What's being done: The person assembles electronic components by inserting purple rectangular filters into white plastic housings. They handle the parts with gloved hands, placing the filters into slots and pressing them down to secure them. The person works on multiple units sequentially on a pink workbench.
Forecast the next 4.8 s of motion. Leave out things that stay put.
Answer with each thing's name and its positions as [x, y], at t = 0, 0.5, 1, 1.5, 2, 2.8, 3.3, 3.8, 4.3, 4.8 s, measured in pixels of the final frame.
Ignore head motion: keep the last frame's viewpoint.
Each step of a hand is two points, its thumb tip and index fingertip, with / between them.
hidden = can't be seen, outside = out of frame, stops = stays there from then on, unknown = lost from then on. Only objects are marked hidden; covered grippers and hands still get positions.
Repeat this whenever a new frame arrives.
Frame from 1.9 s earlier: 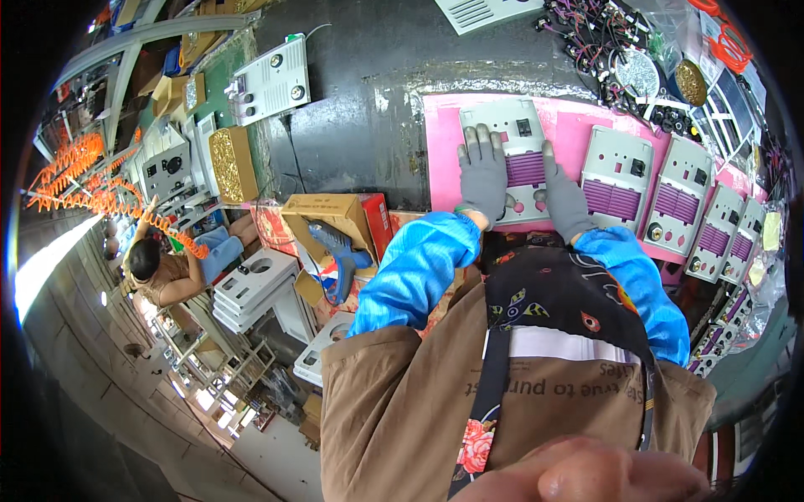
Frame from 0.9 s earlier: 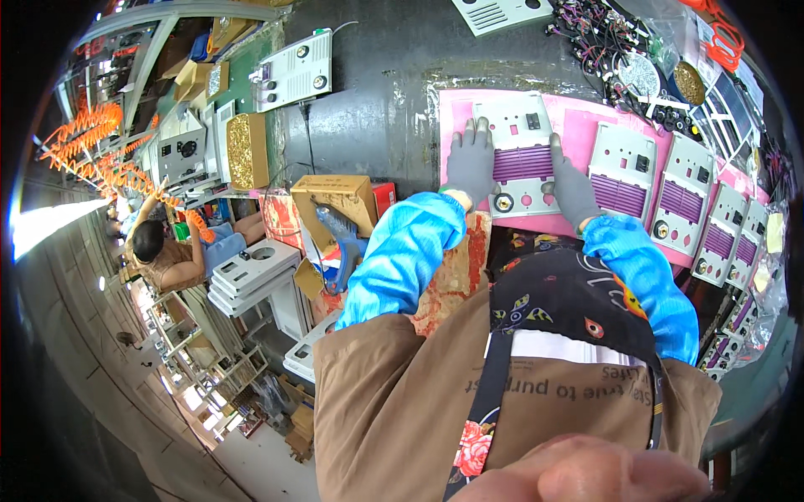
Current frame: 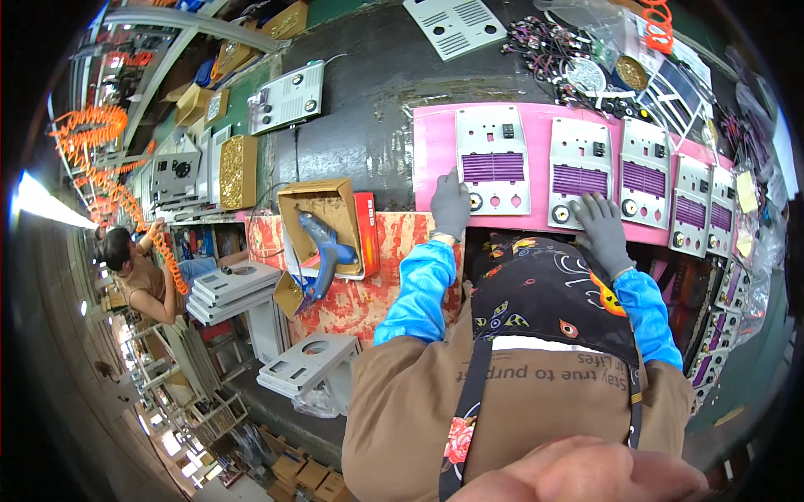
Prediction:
white panel with purple grille: [491, 159] [504, 163] [507, 162] [498, 158] [469, 159] [476, 156] stops
white panel with purple grille: [580, 172] [570, 170] [569, 171] [567, 165] [600, 143] [556, 165] [556, 165] [553, 162] [557, 166] [567, 168]
white panel with purple grille: [643, 173] [643, 173] [643, 173] [643, 173] [643, 173] [643, 173] [645, 173] [651, 170] [617, 181] [620, 175]
left hand: [462, 186]/[455, 167] [468, 183]/[463, 165] [507, 227]/[508, 192] [496, 203]/[495, 176] [480, 204]/[481, 197] [471, 207]/[476, 204] [520, 222]/[519, 214] [553, 220]/[555, 205] [552, 223]/[555, 207] [650, 239]/[674, 222]
right hand: [582, 235]/[576, 203] [574, 224]/[563, 207] [577, 231]/[571, 207] [566, 209]/[553, 187] [615, 181]/[611, 170] [554, 213]/[538, 223] [634, 221]/[634, 198] [653, 218]/[656, 204] [659, 254]/[673, 235] [690, 244]/[697, 229]

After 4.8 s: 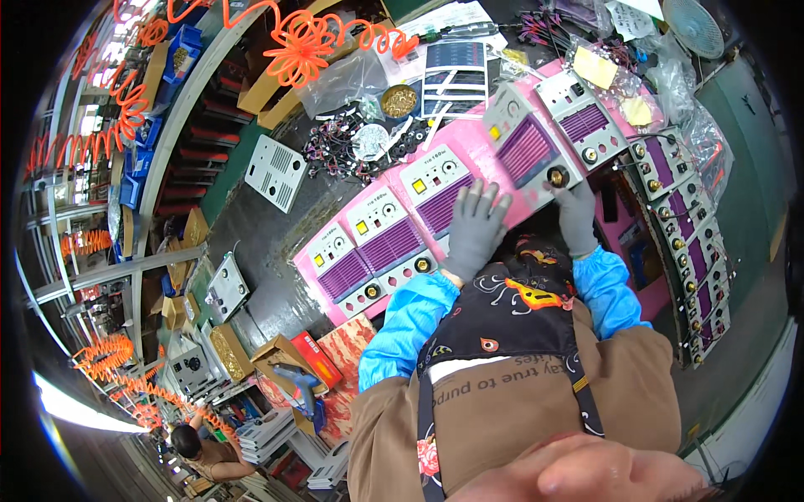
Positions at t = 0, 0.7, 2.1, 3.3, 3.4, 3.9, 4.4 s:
white panel with purple grille: [528, 146] [503, 166] stops
white panel with purple grille: [582, 119] [578, 118] [559, 134] stops
left hand: [505, 227]/[508, 196] [520, 227]/[524, 192] [486, 187]/[474, 168] [384, 144]/[385, 136] [386, 140]/[387, 135] [369, 150]/[371, 141] [346, 140]/[344, 125]
right hand: [554, 190]/[554, 169] [569, 154]/[566, 135] [556, 156]/[549, 141] [506, 205]/[499, 191] [506, 207]/[499, 193] [558, 257]/[557, 249] [586, 268]/[585, 264]

